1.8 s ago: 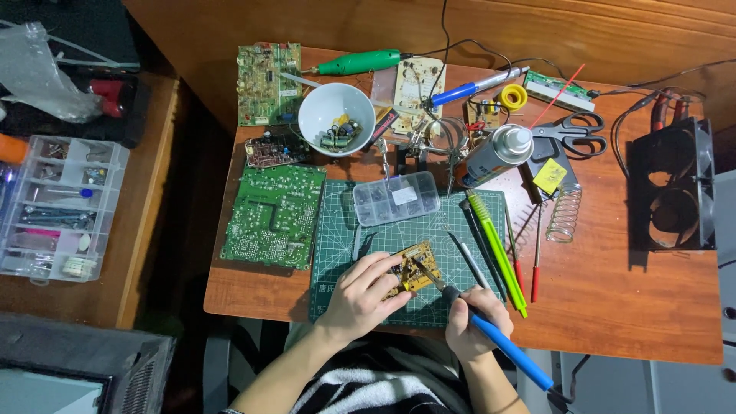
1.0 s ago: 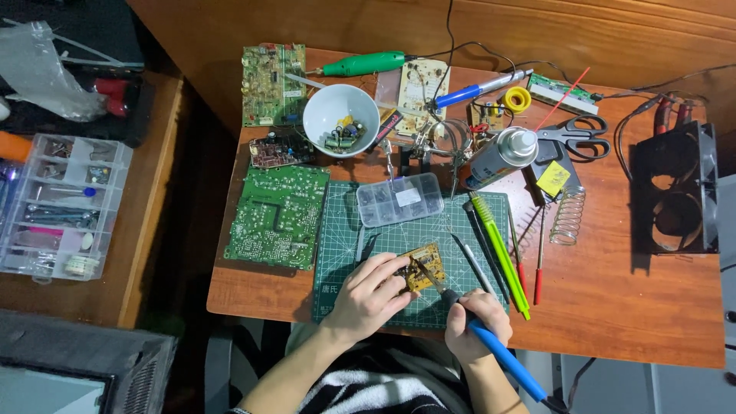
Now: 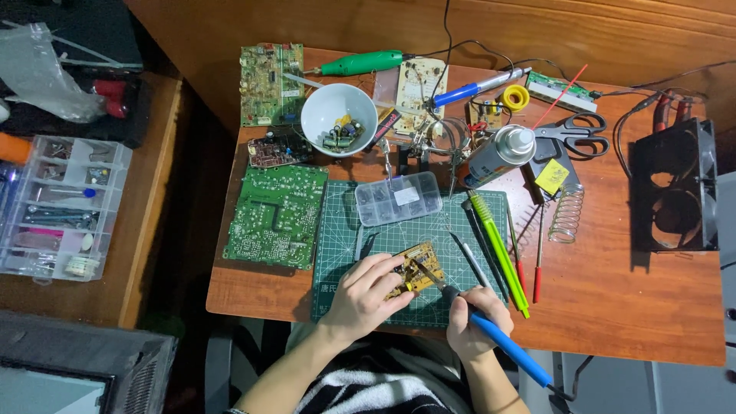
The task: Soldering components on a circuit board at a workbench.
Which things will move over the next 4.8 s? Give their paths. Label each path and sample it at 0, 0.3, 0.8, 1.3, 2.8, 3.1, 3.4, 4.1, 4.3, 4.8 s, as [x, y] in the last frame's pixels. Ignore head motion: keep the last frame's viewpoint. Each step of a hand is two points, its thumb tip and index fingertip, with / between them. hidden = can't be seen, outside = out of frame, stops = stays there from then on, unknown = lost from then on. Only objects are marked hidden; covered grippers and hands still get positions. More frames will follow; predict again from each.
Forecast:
blue-handled soldering iron: [488, 328] [485, 327] [483, 327] [487, 329] [535, 345] [512, 337] [495, 333] [486, 328] [487, 330] [488, 333]
right hand: [460, 300]/[464, 298] [457, 300]/[463, 297] [456, 300]/[460, 299] [462, 303]/[465, 300] [508, 315]/[506, 316] [485, 311]/[486, 306] [466, 307]/[470, 303] [456, 302]/[461, 298] stops

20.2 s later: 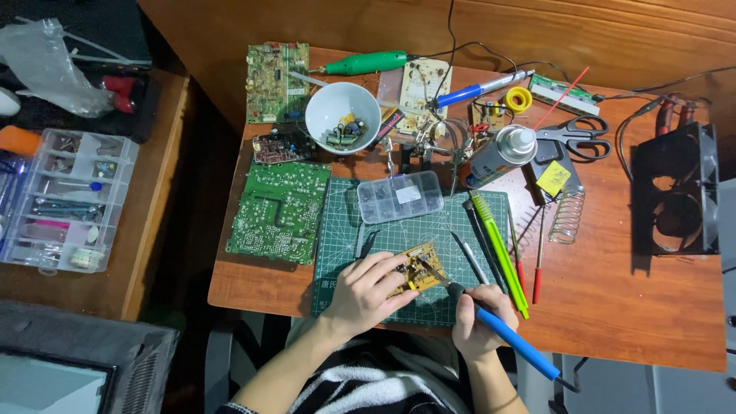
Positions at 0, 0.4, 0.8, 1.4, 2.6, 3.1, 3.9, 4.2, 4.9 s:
blue-handled soldering iron: [493, 322] [495, 324] [491, 323] [494, 329] [493, 326] [492, 324] [512, 333] [511, 334] [503, 332]
right hand: [466, 298]/[470, 296] [469, 299]/[472, 297] [463, 299]/[468, 296] [468, 302]/[471, 299] [465, 301]/[470, 297] [466, 299]/[470, 298] [489, 307]/[490, 305] [489, 309]/[490, 305] [479, 306]/[482, 305]

